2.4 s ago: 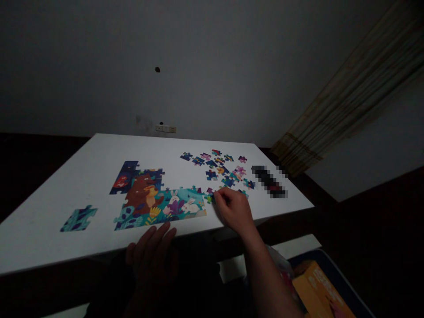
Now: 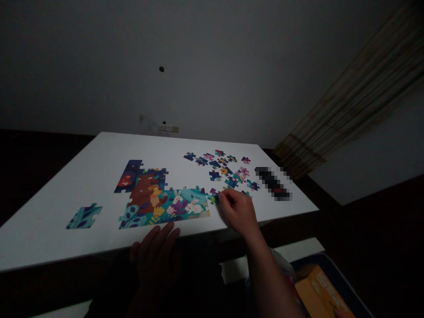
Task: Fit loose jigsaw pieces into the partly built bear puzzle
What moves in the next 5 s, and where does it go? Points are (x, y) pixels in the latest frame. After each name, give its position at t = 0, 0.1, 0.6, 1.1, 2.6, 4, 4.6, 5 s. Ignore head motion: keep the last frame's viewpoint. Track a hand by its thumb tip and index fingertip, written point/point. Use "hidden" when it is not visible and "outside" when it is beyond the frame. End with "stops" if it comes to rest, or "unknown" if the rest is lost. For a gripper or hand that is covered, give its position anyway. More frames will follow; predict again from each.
teal and yellow jigsaw piece: hidden hidden hidden (230, 192) (230, 192) (232, 195) (217, 196) (210, 207)
right hand: (220, 194)/(220, 202) (220, 194)/(220, 203) (223, 195)/(221, 202) (253, 198)/(247, 191) (249, 199)/(247, 191) (230, 196)/(235, 192) (219, 189)/(218, 188) (210, 198)/(210, 201)

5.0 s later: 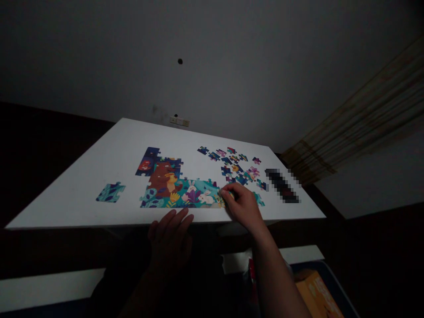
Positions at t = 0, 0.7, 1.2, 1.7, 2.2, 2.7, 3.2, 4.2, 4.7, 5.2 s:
left hand: (185, 230)/(192, 218) (184, 232)/(191, 216) (178, 238)/(190, 218) stops

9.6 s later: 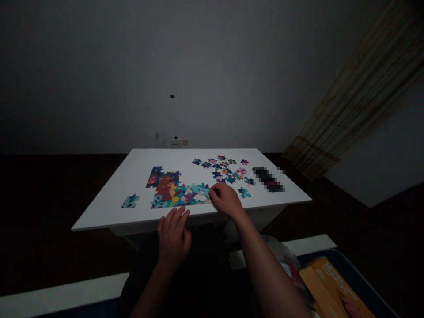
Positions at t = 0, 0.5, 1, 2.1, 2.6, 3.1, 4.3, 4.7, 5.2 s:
right hand: (212, 190)/(211, 195) (211, 191)/(211, 195) (211, 190)/(211, 195) (212, 191)/(211, 194) (211, 190)/(211, 195) (211, 191)/(211, 195) (229, 188)/(223, 192) (223, 191)/(218, 194) (221, 191)/(216, 195)

